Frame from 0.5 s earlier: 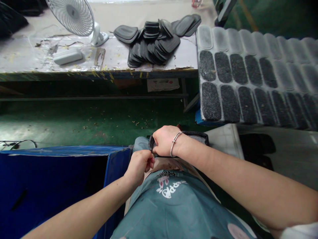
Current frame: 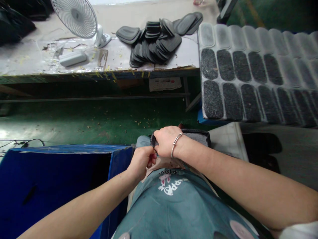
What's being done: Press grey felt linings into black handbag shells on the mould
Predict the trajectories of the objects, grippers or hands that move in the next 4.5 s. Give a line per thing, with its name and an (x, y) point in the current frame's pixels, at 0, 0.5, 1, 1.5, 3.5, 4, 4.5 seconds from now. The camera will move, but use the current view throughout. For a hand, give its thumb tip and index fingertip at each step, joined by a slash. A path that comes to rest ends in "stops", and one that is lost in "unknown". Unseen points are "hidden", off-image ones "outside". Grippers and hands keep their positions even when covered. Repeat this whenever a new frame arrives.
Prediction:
black handbag shell with grey felt lining: (181, 142) (183, 142) (184, 141) (179, 142) (178, 144) (180, 142) (173, 142)
left hand: (154, 153)/(155, 158) (155, 160)/(157, 164) (148, 148)/(152, 140) (150, 140)/(153, 134) unknown
right hand: (155, 149)/(158, 142) (168, 146)/(162, 146) (215, 127)/(213, 119) (215, 130)/(202, 130) (204, 131)/(200, 137) (218, 142)/(205, 136) (216, 144)/(205, 139)

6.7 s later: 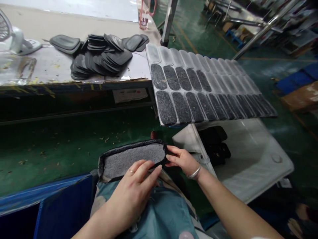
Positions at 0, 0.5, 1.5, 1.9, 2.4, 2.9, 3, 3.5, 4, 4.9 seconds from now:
left hand: (148, 182)/(163, 168) (154, 177)/(165, 163) (157, 178)/(167, 163) (152, 155)/(159, 147) (159, 146)/(157, 148) (160, 145)/(158, 146) (159, 146)/(158, 147) (159, 146)/(159, 146) (158, 148)/(163, 143) (158, 152)/(163, 144)
right hand: (166, 157)/(160, 149) (165, 157)/(162, 150) (161, 143)/(159, 145) (163, 143)/(162, 144) (165, 144)/(167, 148) (166, 144)/(164, 149) (166, 142)/(164, 147) (161, 143)/(162, 145) (163, 144)/(165, 146) (165, 147)/(168, 148)

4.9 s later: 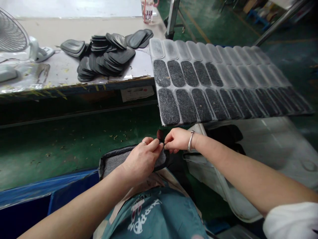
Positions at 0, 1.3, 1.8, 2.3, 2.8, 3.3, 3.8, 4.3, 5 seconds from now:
black handbag shell with grey felt lining: (134, 163) (137, 161) (138, 161) (137, 162) (126, 162) (125, 163) (125, 164) (130, 163) (130, 164)
left hand: (157, 155)/(163, 146) (156, 177)/(163, 161) (93, 153)/(107, 152) (102, 155)/(107, 155) (103, 163)/(103, 158) (100, 164)/(102, 161) (101, 168)/(104, 160) (101, 168)/(105, 163) (91, 161)/(101, 156)
right hand: (165, 149)/(168, 151) (158, 145)/(169, 151) (160, 146)/(166, 151) (161, 146)/(166, 151) (118, 154)/(115, 147) (108, 159)/(112, 160) (106, 159)/(111, 160) (103, 155)/(110, 155) (108, 157)/(112, 154)

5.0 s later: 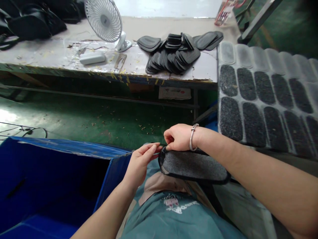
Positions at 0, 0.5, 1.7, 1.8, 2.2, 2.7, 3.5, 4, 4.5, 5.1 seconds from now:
left hand: (158, 147)/(161, 144) (167, 148)/(165, 148) (167, 152)/(166, 148) (167, 152)/(165, 147) (166, 152)/(165, 148) (165, 152)/(165, 148) (155, 159)/(159, 151) (154, 163)/(159, 156) (157, 160)/(161, 157) (161, 165)/(159, 155)
right hand: (169, 148)/(170, 146) (168, 148)/(170, 146) (170, 147)/(170, 146) (170, 148)/(169, 147) (170, 148)/(169, 147) (170, 148)/(169, 147) (188, 151)/(184, 143) (208, 156)/(198, 150) stops

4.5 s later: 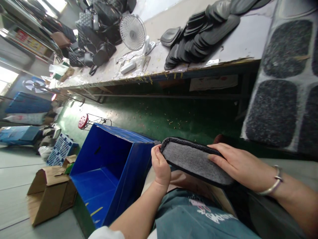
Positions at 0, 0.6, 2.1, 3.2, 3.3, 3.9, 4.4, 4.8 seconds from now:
left hand: (157, 149)/(162, 147) (159, 153)/(161, 145) (165, 152)/(163, 145) (164, 161)/(161, 145) (163, 162)/(161, 145) (159, 156)/(161, 145) (161, 155)/(162, 144) (161, 153)/(162, 144)

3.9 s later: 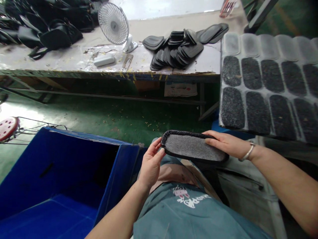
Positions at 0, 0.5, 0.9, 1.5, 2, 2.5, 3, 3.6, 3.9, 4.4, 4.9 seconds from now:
left hand: (164, 150)/(162, 139) (166, 149)/(162, 139) (165, 147)/(163, 139) (164, 144)/(163, 139) (166, 143)/(164, 139) (169, 147)/(163, 139) unknown
right hand: (205, 141)/(200, 137) (205, 141)/(199, 137) (205, 141)/(199, 137) (205, 141)/(198, 137) (205, 141)/(198, 137) (234, 134)/(217, 129) (225, 150)/(217, 139) (219, 142)/(220, 149) (216, 136)/(220, 145) (214, 138)/(219, 147) (199, 138)/(192, 136)

